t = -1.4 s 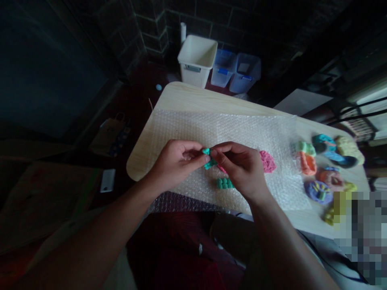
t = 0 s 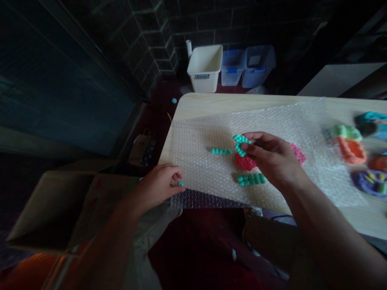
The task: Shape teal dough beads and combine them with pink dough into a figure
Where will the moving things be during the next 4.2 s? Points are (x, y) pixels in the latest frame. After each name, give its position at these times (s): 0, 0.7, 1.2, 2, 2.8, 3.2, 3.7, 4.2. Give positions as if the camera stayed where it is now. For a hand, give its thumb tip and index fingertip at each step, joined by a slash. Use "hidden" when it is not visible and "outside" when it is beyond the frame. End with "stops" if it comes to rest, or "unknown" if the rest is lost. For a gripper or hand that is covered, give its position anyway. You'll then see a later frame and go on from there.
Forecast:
teal beaded dough sheet: (241, 144) (231, 149) (234, 147) (233, 150) (234, 153) (236, 150) (237, 149) (243, 145)
small teal dough bead: (180, 184) (214, 158) (226, 148) hidden hidden hidden hidden hidden
left hand: (184, 188)/(182, 183) (222, 165)/(215, 158) (232, 153)/(225, 142) (231, 152)/(223, 144) (234, 155)/(224, 143) (233, 150)/(230, 147) (230, 148)/(227, 146) (226, 139)/(225, 142)
right hand: (243, 145)/(244, 138) (233, 152)/(233, 144) (235, 151)/(236, 141) (232, 152)/(232, 143) (231, 154)/(229, 145) (235, 151)/(234, 140) (236, 148)/(234, 139) (244, 143)/(243, 134)

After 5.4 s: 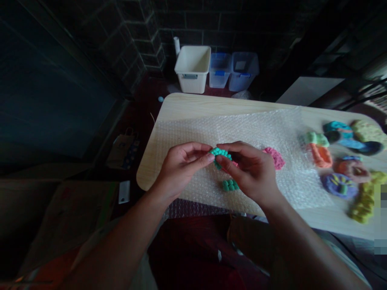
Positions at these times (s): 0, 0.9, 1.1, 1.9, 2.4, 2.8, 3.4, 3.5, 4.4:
teal beaded dough sheet: (221, 155) (220, 160) (219, 160) (215, 151) (209, 153) (198, 152) (202, 154) (203, 153) (204, 156)
left hand: (217, 156)/(213, 150) (217, 156)/(213, 155) (217, 157)/(212, 155) (212, 149)/(210, 150) (210, 155)/(209, 153) (207, 159)/(202, 152) (212, 156)/(211, 157) (213, 156)/(212, 157) (213, 157)/(214, 156)
right hand: (217, 160)/(214, 149) (218, 162)/(216, 149) (216, 164)/(216, 151) (218, 159)/(221, 142) (212, 162)/(215, 153) (202, 163)/(207, 147) (207, 168)/(209, 153) (208, 166)/(208, 147) (208, 167)/(201, 153)

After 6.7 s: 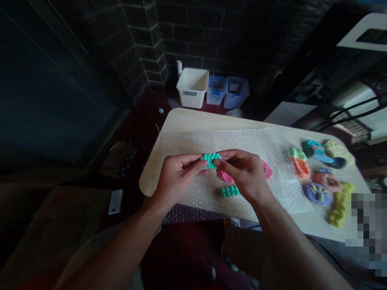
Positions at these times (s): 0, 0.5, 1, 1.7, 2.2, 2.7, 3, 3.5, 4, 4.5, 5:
teal beaded dough sheet: (211, 160) (211, 159) (210, 159) (211, 170) (212, 168) (212, 169) (211, 166) (210, 164) (211, 163) (211, 162) (213, 159)
left hand: (212, 161)/(211, 156) (213, 163)/(211, 157) (214, 166)/(209, 159) (218, 177)/(214, 163) (214, 166)/(209, 158) (215, 166)/(210, 160) (212, 160)/(208, 156) (212, 162)/(207, 155) stops

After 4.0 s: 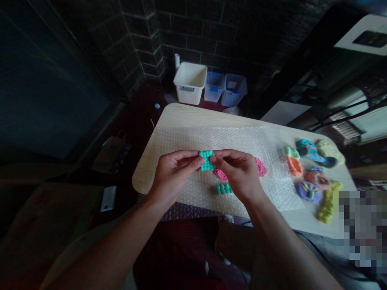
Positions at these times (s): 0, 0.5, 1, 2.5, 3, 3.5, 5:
teal beaded dough sheet: (206, 160) (207, 159) (208, 156) (211, 151) (210, 157) (210, 159) (215, 166)
left hand: (209, 161)/(204, 154) (209, 161)/(203, 153) (210, 162)/(204, 153) (214, 161)/(208, 156) (213, 160)/(207, 156) (214, 164)/(208, 157) (218, 164)/(214, 162)
right hand: (209, 159)/(211, 155) (210, 159)/(211, 155) (210, 159)/(211, 155) (214, 165)/(216, 154) (218, 161)/(217, 155) (216, 160)/(216, 156) (214, 164)/(212, 161)

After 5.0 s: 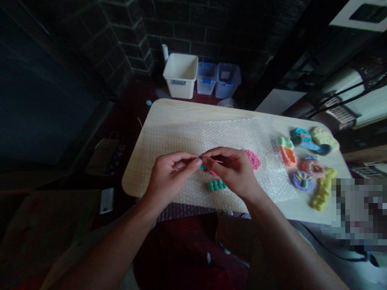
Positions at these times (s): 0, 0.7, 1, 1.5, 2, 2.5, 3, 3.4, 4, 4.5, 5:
teal beaded dough sheet: (203, 164) (216, 156) (251, 149) (243, 166) (226, 172) (225, 172) (226, 171) (224, 171) (224, 171) stops
double-row teal dough bead strip: (218, 184) (218, 184) (218, 184) (218, 184) (210, 172) stops
left hand: (205, 162)/(202, 160) (204, 153)/(202, 150) (195, 167)/(197, 166) (215, 188)/(215, 182) (215, 178)/(214, 173) (219, 181)/(218, 173) (226, 181)/(224, 167) (225, 176)/(219, 169) stops
right hand: (200, 162)/(199, 159) (220, 157)/(223, 145) (258, 147)/(260, 142) (249, 167)/(249, 161) (231, 172)/(232, 167) (229, 173)/(229, 166) (230, 172)/(231, 165) (228, 172)/(230, 166) (225, 180)/(224, 173) (223, 178)/(220, 173) (222, 178)/(220, 172)

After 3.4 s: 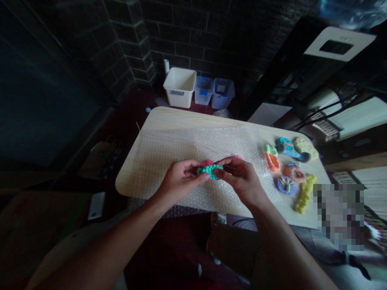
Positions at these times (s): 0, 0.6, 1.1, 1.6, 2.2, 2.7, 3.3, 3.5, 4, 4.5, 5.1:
teal beaded dough sheet: (211, 171) (210, 171) (209, 172) (208, 173) (210, 174) (209, 171) (205, 173) (202, 173) (197, 173) (202, 173) (202, 176)
double-row teal dough bead strip: (201, 172) (202, 171) (200, 173) (200, 172) (201, 172) (200, 172) (196, 173) (193, 175) (189, 174) (194, 174) (195, 173)
left hand: (211, 176)/(207, 170) (212, 176)/(209, 168) (210, 177)/(208, 170) (210, 177)/(208, 170) (210, 173)/(209, 168) (211, 175)/(208, 169) (206, 174)/(203, 170) (204, 179)/(203, 169) (200, 178)/(198, 168) (204, 179)/(202, 169) (203, 174)/(202, 170)
right hand: (214, 171)/(217, 167) (210, 178)/(210, 172) (208, 176)/(207, 172) (207, 177)/(207, 172) (208, 175)/(206, 170) (208, 178)/(207, 170) (206, 185)/(205, 170) (202, 184)/(203, 172) (196, 182)/(199, 170) (202, 179)/(204, 170) (201, 177)/(203, 172)

